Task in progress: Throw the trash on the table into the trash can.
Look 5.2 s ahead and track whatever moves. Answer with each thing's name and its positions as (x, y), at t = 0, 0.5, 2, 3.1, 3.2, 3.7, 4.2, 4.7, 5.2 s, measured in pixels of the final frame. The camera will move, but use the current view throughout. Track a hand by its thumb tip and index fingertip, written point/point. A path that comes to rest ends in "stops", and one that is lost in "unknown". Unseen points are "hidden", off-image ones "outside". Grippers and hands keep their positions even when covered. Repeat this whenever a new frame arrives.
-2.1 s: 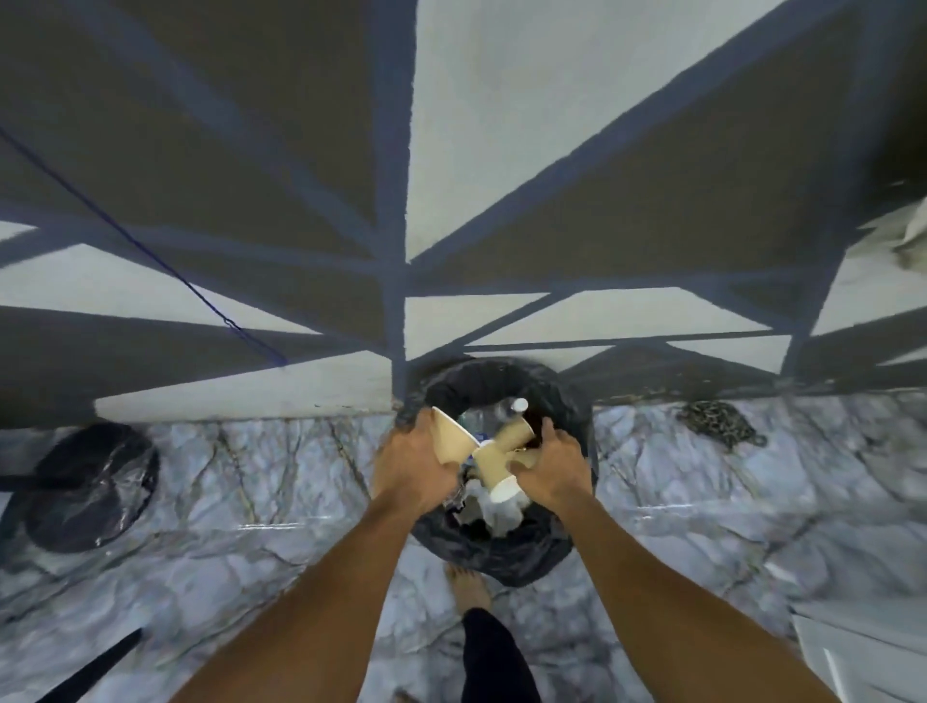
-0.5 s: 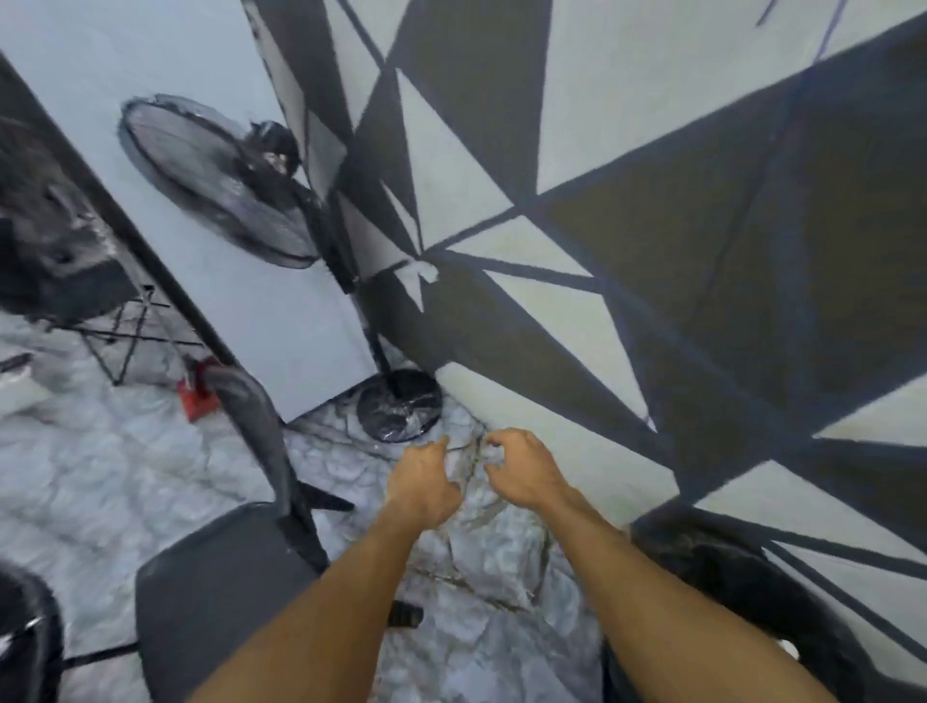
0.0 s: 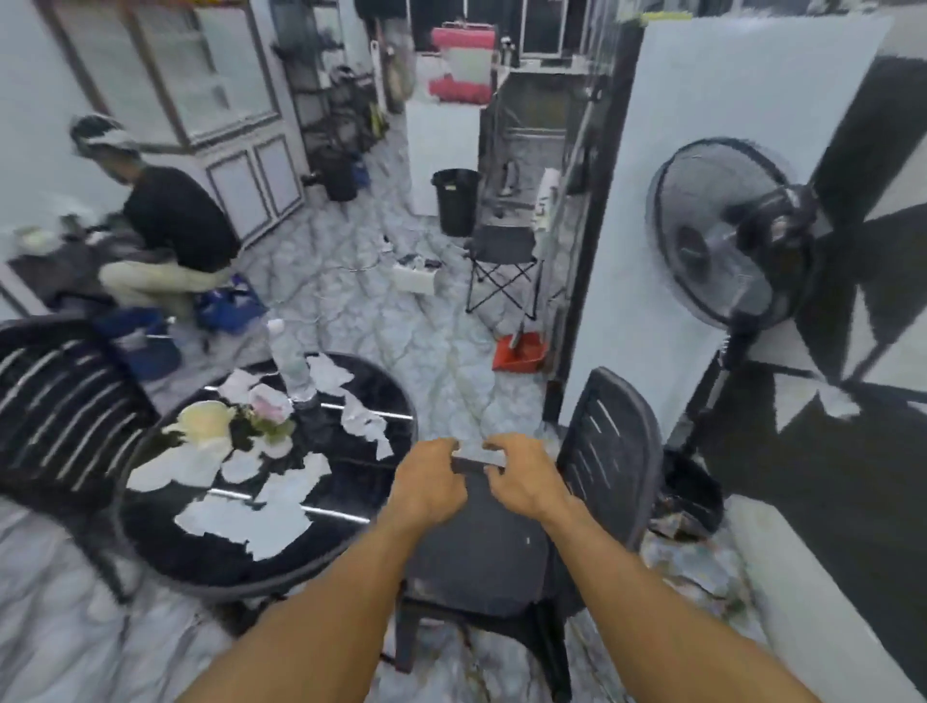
brown paper cup: (206, 425) (206, 425) (289, 330) outside outside outside outside outside hidden
clear plastic bottle with white cap: (291, 362) (291, 362) (366, 320) outside outside outside outside outside hidden
left hand: (459, 477)/(461, 453) (252, 413)/(247, 406) (298, 342)/(266, 307) outside outside outside outside outside outside
right hand: (490, 466)/(487, 442) (316, 397)/(312, 382) (343, 317)/(366, 297) unknown

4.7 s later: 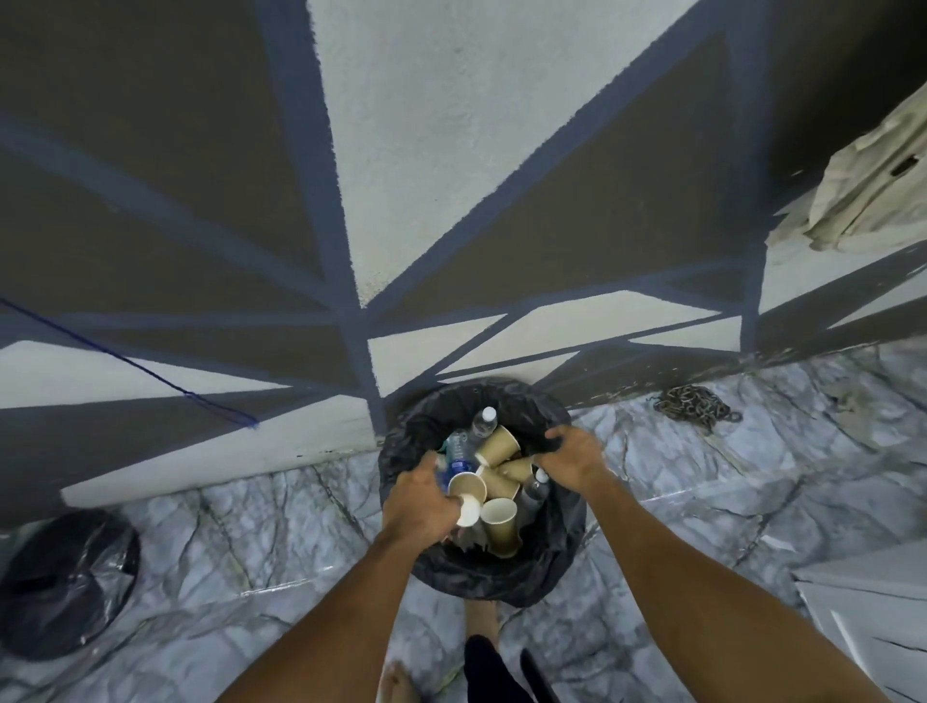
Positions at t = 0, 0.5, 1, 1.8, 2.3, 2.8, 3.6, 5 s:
left hand: (459, 496)/(436, 452) (318, 556)/(290, 509) outside unknown
right hand: (536, 458)/(547, 435) (400, 501)/(403, 477) outside unknown

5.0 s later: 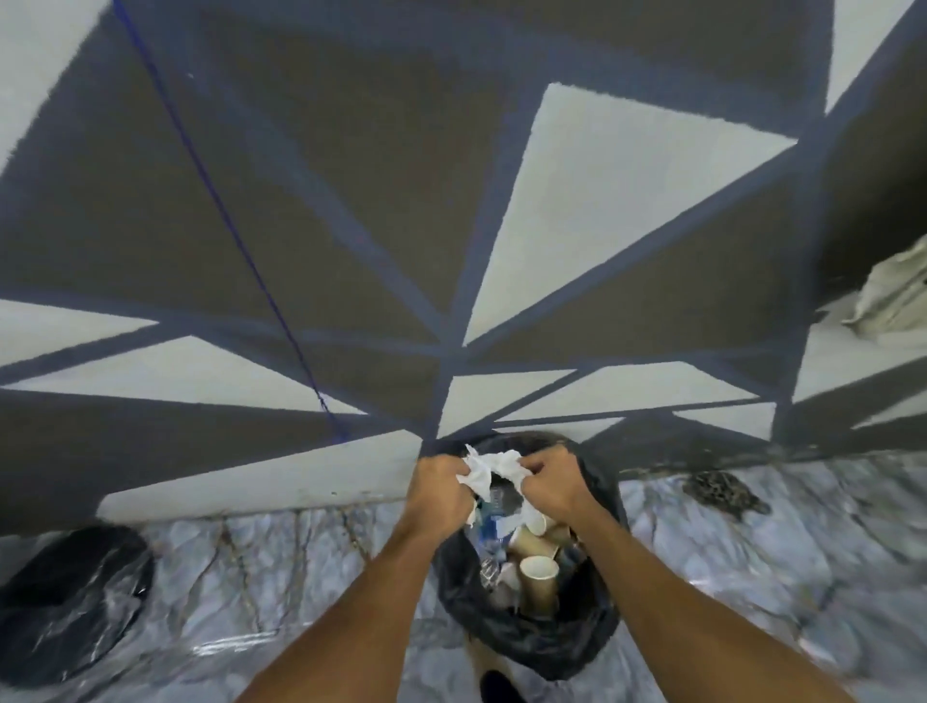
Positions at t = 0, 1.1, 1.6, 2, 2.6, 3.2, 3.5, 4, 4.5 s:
bunch of torn white tissues: (495, 474) (522, 444) (513, 451) (499, 492) hidden hidden hidden hidden hidden
left hand: (459, 493)/(471, 483) (503, 468)/(505, 448) (483, 480)/(487, 468) (320, 564)/(307, 534) unknown
right hand: (522, 486)/(513, 479) (537, 481)/(532, 467) (530, 471)/(517, 470) (363, 523)/(350, 535) unknown

